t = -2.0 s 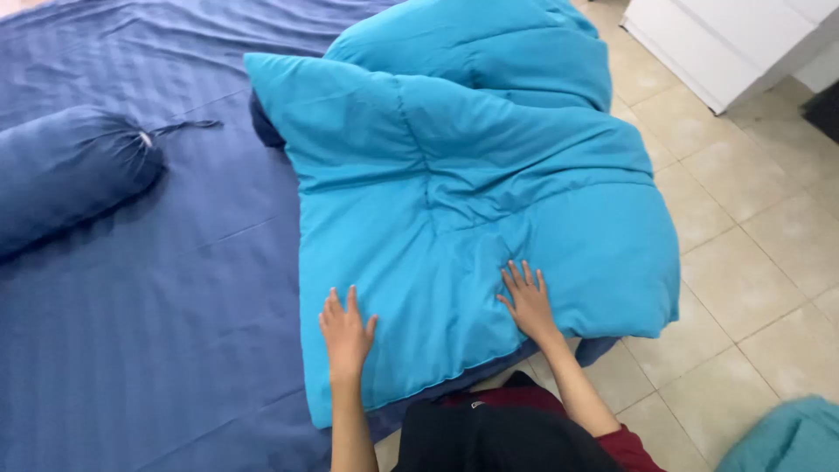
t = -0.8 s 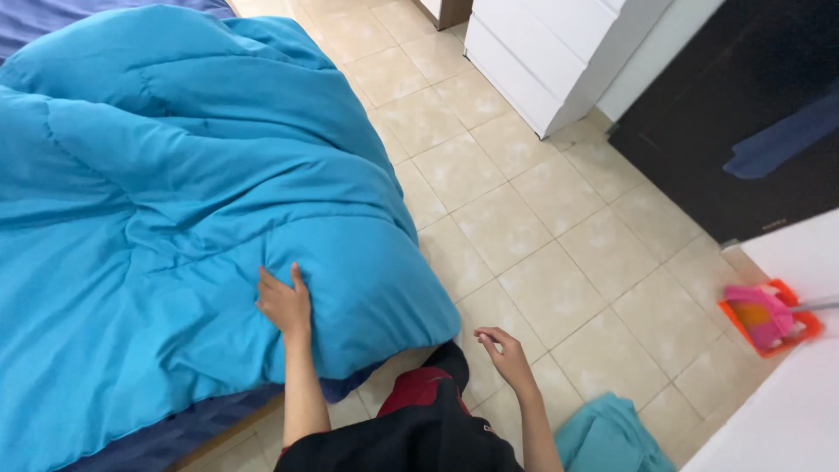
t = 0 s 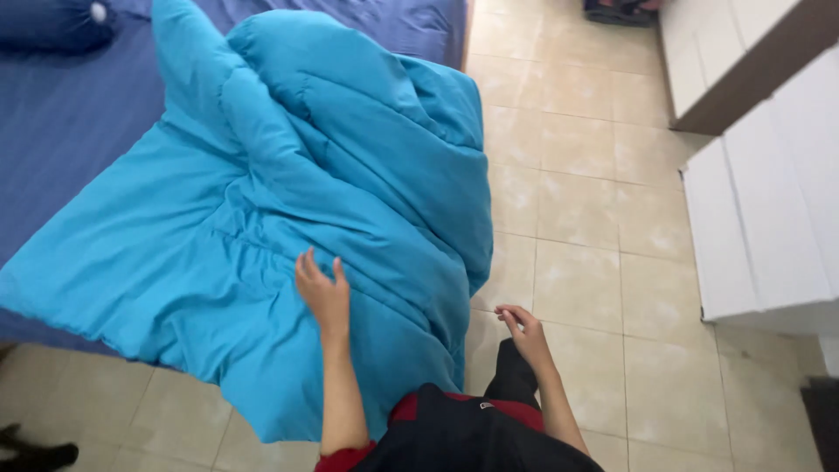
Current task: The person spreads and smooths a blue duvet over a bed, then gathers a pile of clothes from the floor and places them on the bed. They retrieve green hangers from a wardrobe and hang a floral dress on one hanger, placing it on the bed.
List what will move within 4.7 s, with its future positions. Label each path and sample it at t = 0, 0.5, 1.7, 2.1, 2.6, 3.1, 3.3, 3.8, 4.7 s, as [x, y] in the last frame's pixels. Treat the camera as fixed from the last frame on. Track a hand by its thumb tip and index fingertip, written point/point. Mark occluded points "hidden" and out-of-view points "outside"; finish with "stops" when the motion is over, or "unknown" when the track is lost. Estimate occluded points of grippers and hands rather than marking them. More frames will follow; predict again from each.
turquoise and navy duvet: [302, 223] [302, 223] [266, 287] [273, 214] [260, 295] [274, 275] [263, 240] [219, 264] [257, 234]
left hand: [338, 259]/[309, 248] [397, 156]/[355, 150] [443, 192]/[436, 200] [432, 215]/[435, 227] [393, 148]/[395, 158] [369, 225]/[362, 233] [347, 208]/[337, 213] [351, 242]/[308, 247] [377, 181]/[377, 204]
right hand: [503, 313]/[498, 307] [467, 179]/[458, 176] [306, 130]/[291, 118] outside [263, 40]/[238, 14] [369, 104]/[344, 87] [309, 93]/[290, 85] [186, 113]/[172, 106] [368, 140]/[367, 143]

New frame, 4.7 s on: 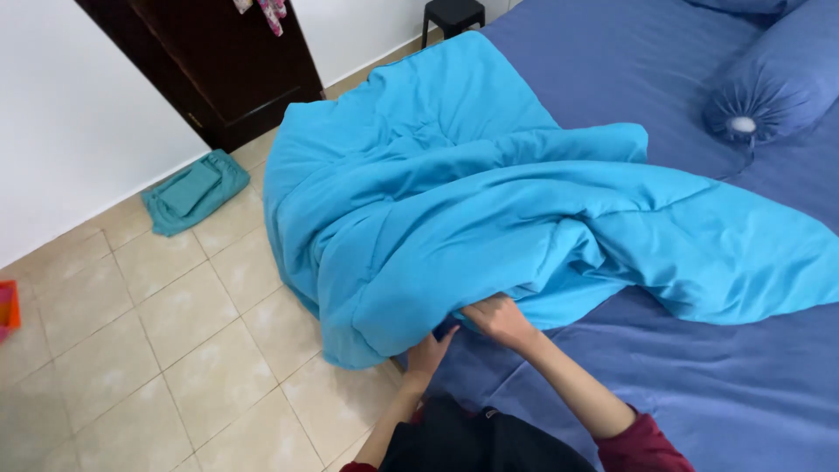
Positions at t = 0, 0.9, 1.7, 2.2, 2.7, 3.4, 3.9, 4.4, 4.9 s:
turquoise and navy duvet: [472, 210] [467, 144] [448, 225] [466, 205] [469, 201] [455, 183] [479, 183] [474, 192] [466, 211]
left hand: [456, 327]/[427, 306] [335, 94]/[337, 84] [390, 249]/[385, 225] [363, 264]/[365, 254] [323, 299]/[322, 296] [327, 147]/[323, 159] [401, 247]/[394, 239] [343, 376]/[333, 377] [457, 397]/[441, 373]
right hand: [477, 316]/[469, 309] [684, 109]/[676, 87] [524, 179]/[553, 149] [417, 244]/[395, 231] [418, 205]/[403, 188] [520, 100]/[524, 86] [507, 142]/[514, 134] [491, 204]/[483, 197] [490, 423]/[476, 405]

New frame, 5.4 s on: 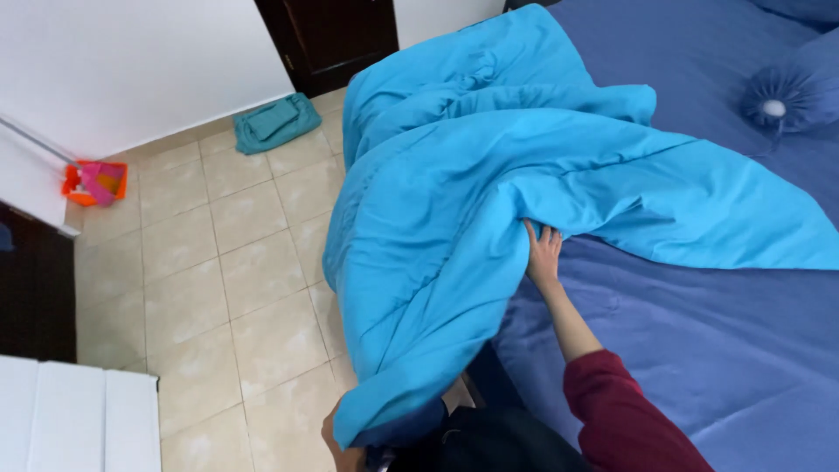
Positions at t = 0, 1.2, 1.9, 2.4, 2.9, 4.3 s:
turquoise and navy duvet: [498, 184] [560, 324] [614, 343] [614, 343] [614, 343] [678, 353]
left hand: [359, 423]/[358, 415] outside outside outside [838, 454]/[818, 416] outside
right hand: [524, 244]/[528, 217] outside outside outside outside outside

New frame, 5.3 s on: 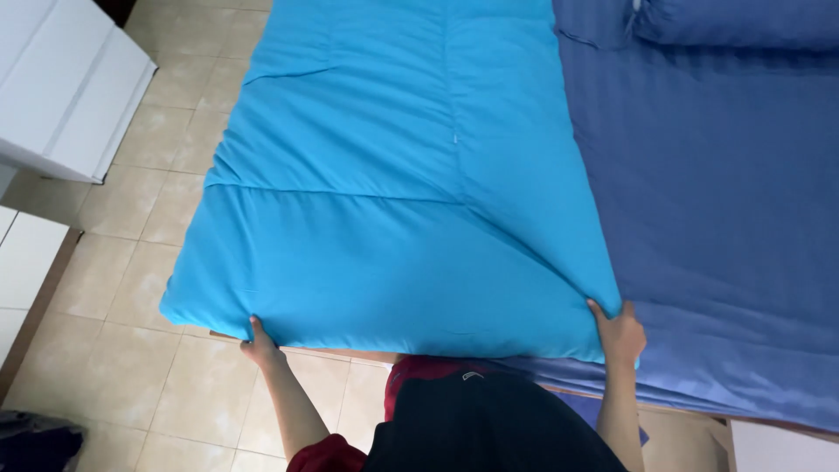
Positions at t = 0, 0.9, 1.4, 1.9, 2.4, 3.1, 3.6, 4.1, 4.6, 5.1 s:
turquoise and navy duvet: [400, 164] [398, 171] [396, 163] [417, 154] [419, 148] [437, 164] [445, 122] [445, 122] [318, 102] [269, 83]
left hand: [252, 313]/[244, 323] [311, 309]/[308, 310] [491, 323]/[491, 276] [536, 333]/[554, 332] [536, 337]/[559, 330] [380, 269]/[353, 253] [321, 309]/[323, 294] [191, 299]/[211, 294] [169, 251]/[196, 250] [162, 200]/[168, 195]
right hand: [588, 302]/[622, 309] [685, 288]/[716, 308] [651, 312]/[672, 329] [663, 314]/[689, 329] [602, 201]/[625, 186] [615, 208]/[631, 194] [343, 216]/[354, 186] [313, 212]/[323, 191] [317, 220]/[326, 200] [219, 180]/[226, 164]

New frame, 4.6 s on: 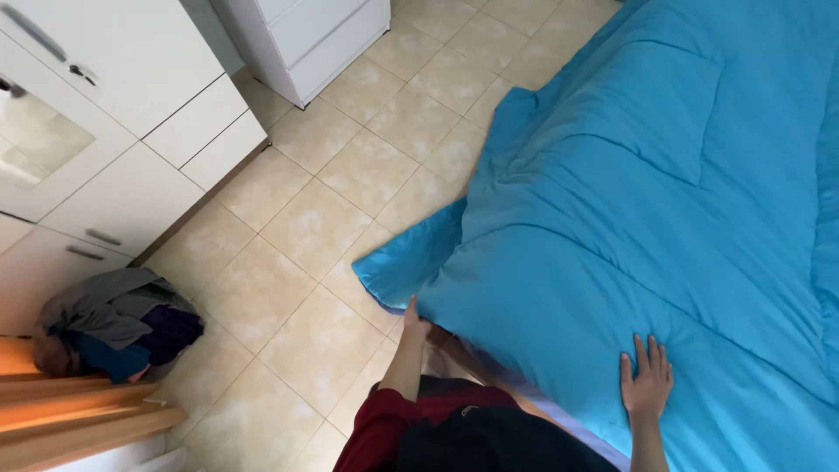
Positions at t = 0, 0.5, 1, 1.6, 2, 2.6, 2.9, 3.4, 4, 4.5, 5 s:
turquoise and navy duvet: [649, 210] [636, 187] [621, 179] [636, 184] [658, 192] [701, 235] [762, 256] [793, 319] [760, 318] [777, 335] [806, 338]
left hand: [411, 282]/[424, 284] [441, 240]/[440, 231] [410, 242]/[426, 255] [486, 178]/[483, 167] [499, 333]/[522, 326] [513, 302]/[527, 257] [580, 371]/[603, 324] [626, 429]/[647, 391] [480, 404]/[485, 378] [444, 320]/[438, 306] [423, 341]/[426, 342]
right hand: [623, 354]/[637, 334] [533, 262]/[546, 249] [464, 253]/[454, 238] [512, 239]/[524, 222] [451, 256]/[470, 207] [642, 221]/[647, 216] outside [788, 424]/outside [694, 417]/[731, 369] outside unknown

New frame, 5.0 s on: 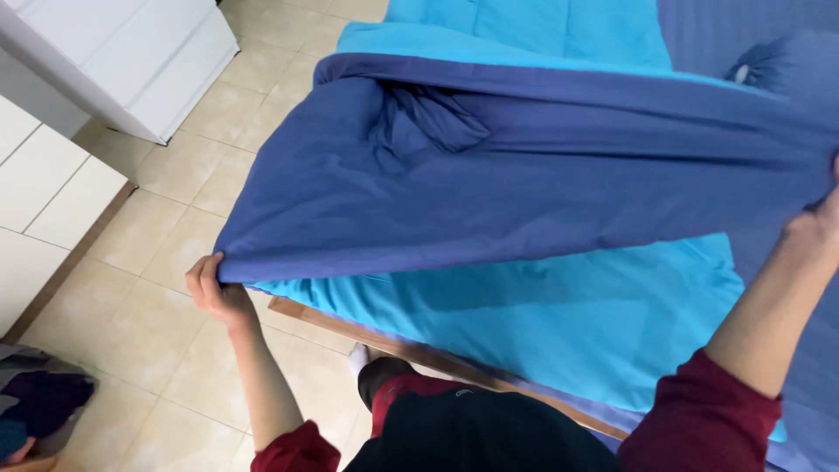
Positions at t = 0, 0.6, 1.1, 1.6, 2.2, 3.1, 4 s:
turquoise and navy duvet: [511, 170] [488, 191] [499, 201] [499, 195] [484, 228] [452, 180] [434, 103]
left hand: [226, 261]/[217, 255] [358, 309]/[346, 293] [413, 306]/[415, 296] [482, 341]/[477, 315] [277, 311]/[269, 305] [221, 385]/[223, 377] [108, 244]/[112, 240]

